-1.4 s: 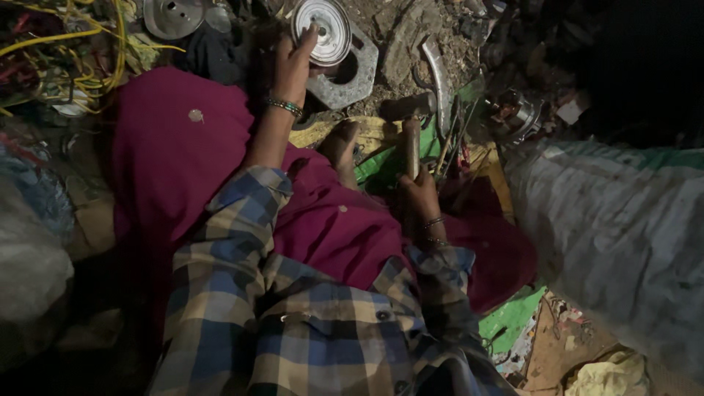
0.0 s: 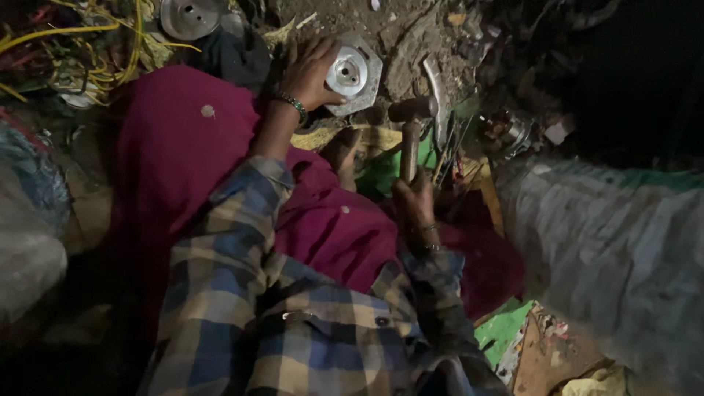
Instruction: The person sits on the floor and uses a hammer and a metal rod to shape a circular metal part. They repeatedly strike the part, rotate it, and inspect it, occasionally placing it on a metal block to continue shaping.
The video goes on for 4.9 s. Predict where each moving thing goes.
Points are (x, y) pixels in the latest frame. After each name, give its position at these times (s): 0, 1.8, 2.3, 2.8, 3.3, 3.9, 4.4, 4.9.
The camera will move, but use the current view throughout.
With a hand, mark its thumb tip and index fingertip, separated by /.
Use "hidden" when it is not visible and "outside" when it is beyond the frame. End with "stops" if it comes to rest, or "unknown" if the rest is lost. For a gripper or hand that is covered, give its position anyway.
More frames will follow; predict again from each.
wooden-handled hammer: (410, 137) (478, 81) (609, 83) (531, 65) (363, 103) (407, 147) stops
left hand: (351, 100)/(344, 33) (344, 99)/(345, 41) (342, 88)/(347, 38) (332, 70)/(329, 55) (326, 83)/(330, 58) (351, 110)/(367, 61) (335, 114)/(347, 52) (353, 106)/(336, 36)
right hand: (396, 178)/(407, 163) (407, 98)/(418, 79) (516, 97)/(541, 61) (466, 105)/(465, 104) (361, 154)/(370, 137) (394, 183)/(399, 177) stops

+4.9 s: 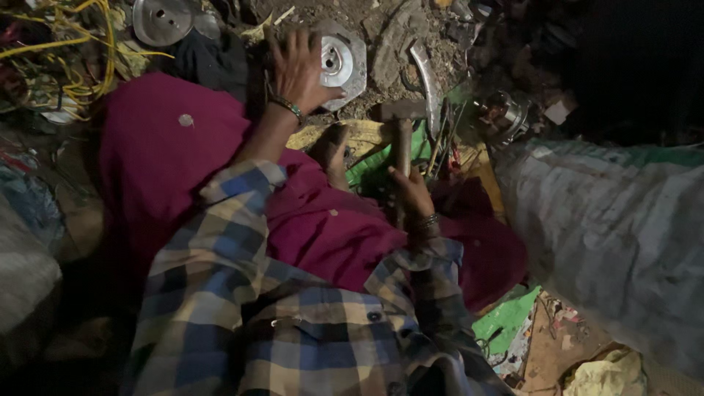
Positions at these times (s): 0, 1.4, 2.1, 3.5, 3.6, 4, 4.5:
wooden-handled hammer: (404, 136) (529, 38) (592, 56) (579, 54) (396, 81) (423, 110) (396, 135)
left hand: (342, 97)/(318, 24) (346, 88)/(332, 17) (341, 90)/(328, 20) (339, 91)/(319, 17) (339, 88)/(319, 10) (335, 100)/(331, 28) (334, 100)/(336, 29)
right hand: (392, 168)/(395, 168) (452, 88)/(450, 84) (484, 70)/(478, 49) (458, 79)/(469, 56) (386, 100)/(402, 84) (401, 146)/(407, 145) (384, 164)/(390, 157)

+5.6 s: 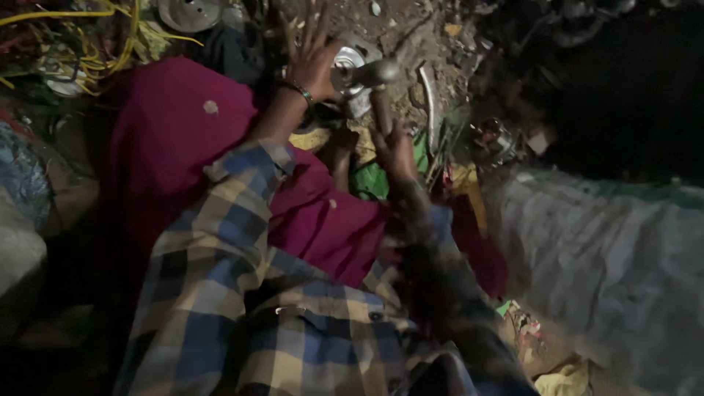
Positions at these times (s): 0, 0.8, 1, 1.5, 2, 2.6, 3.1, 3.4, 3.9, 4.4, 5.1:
round silver metal part: (345, 66) (346, 69) (344, 69) (343, 66) (345, 53) (338, 75) (339, 80) (343, 41) (363, 53) (359, 56) (355, 71)
wooden-handled hammer: (378, 101) (445, 81) (597, 96) (494, 67) (394, 96) (397, 149) stops
left hand: (348, 93)/(345, 33) (340, 78)/(349, 24) (351, 94)/(351, 28) (350, 90)/(348, 19) (334, 68)/(348, 13) (340, 77)/(338, 40) (328, 112)/(351, 64) (345, 45)/(334, 48) (353, 23)/(348, 42) (352, 25)/(335, 51) (346, 81)/(340, 86)
right hand: (392, 127)/(409, 108) (429, 99)/(444, 80) (572, 82)/(611, 54) (453, 101)/(465, 88) (381, 122)/(396, 105) (388, 166)/(394, 165) (394, 163)/(393, 171) (384, 174)/(402, 175) stops

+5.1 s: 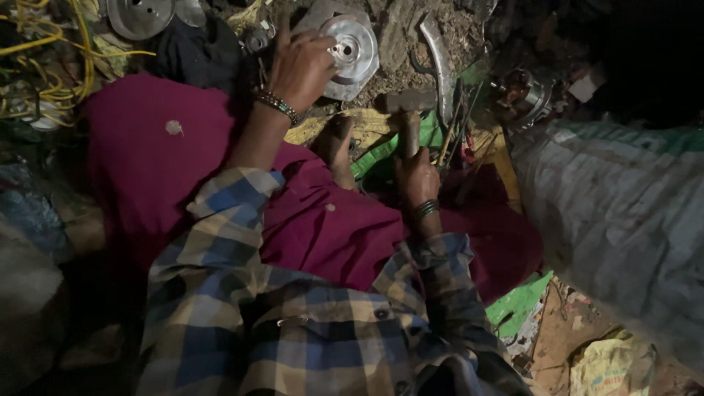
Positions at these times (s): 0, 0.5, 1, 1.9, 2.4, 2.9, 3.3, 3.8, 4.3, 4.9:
wooden-handled hammer: (410, 126) (410, 126) (409, 126) (408, 128) (409, 128) (432, 82) (479, 44) (638, 64) (461, 4) (460, 29)
left hand: (337, 62)/(332, 69) (369, 87)/(367, 6) unknown
right hand: (396, 157)/(416, 156) (395, 157)/(416, 156) (395, 156)/(415, 154) (395, 157)/(416, 155) (400, 153)/(406, 150) (409, 136)/(427, 113) (406, 104)/(435, 77) (509, 108)/(557, 58) (418, 81)/(450, 38) (427, 80)/(439, 67)

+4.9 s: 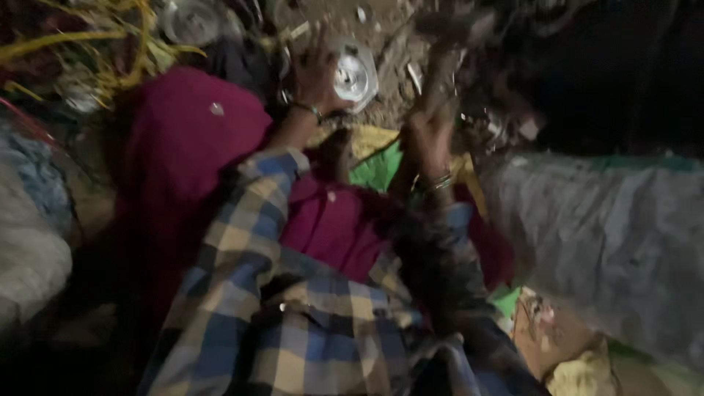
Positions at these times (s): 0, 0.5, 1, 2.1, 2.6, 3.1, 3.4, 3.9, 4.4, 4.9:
wooden-handled hammer: (440, 72) (371, 97) (556, 91) (518, 55) (390, 97) (392, 137) (393, 138) (392, 136) (570, 107) (441, 74)
left hand: (361, 88)/(345, 31) (346, 88)/(330, 57) (357, 106)/(341, 46) (357, 108)/(340, 52) (353, 105)/(328, 59) (351, 112)/(344, 53) (339, 114)/(337, 45) (349, 108)/(339, 43) (353, 102)/(345, 41) (351, 102)/(343, 43)
right hand: (417, 106)/(424, 98) (368, 122)/(379, 113) (489, 98)/(520, 68) (464, 83)/(489, 57) (378, 136)/(393, 127) (378, 158)/(386, 155) (378, 158)/(386, 157) (378, 158)/(389, 156) (501, 107)/(546, 90) (415, 120)/(426, 115)

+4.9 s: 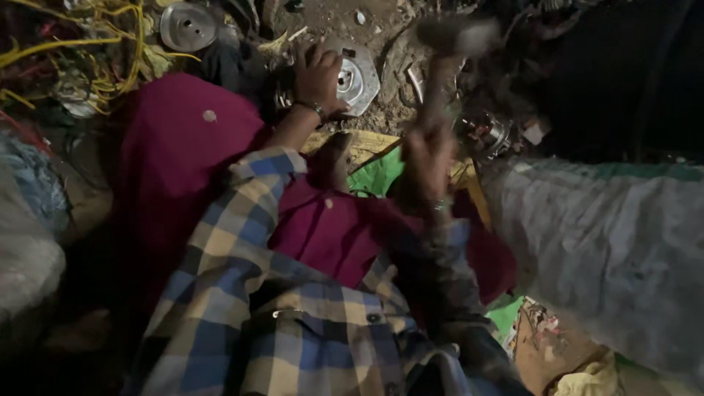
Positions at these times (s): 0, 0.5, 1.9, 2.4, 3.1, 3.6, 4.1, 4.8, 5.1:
wooden-handled hammer: (440, 82) (397, 106) (418, 96) (547, 118) (461, 105) (558, 115) (449, 89) (396, 137) (389, 146)
left hand: (350, 109)/(341, 50) (346, 95)/(338, 41) (346, 96)/(334, 37) (346, 110)/(331, 45) (350, 111)/(334, 53) (351, 106)/(331, 53) (350, 108)/(325, 66) (346, 111)/(328, 75) (333, 121)/(345, 80)
right hand: (413, 129)/(425, 124) (385, 139)/(405, 120) (405, 137)/(416, 124) (472, 111)/(477, 111) (414, 140)/(426, 125) (503, 127)/(524, 108) (422, 136)/(435, 123) (383, 170)/(396, 162) (378, 176)/(391, 167)

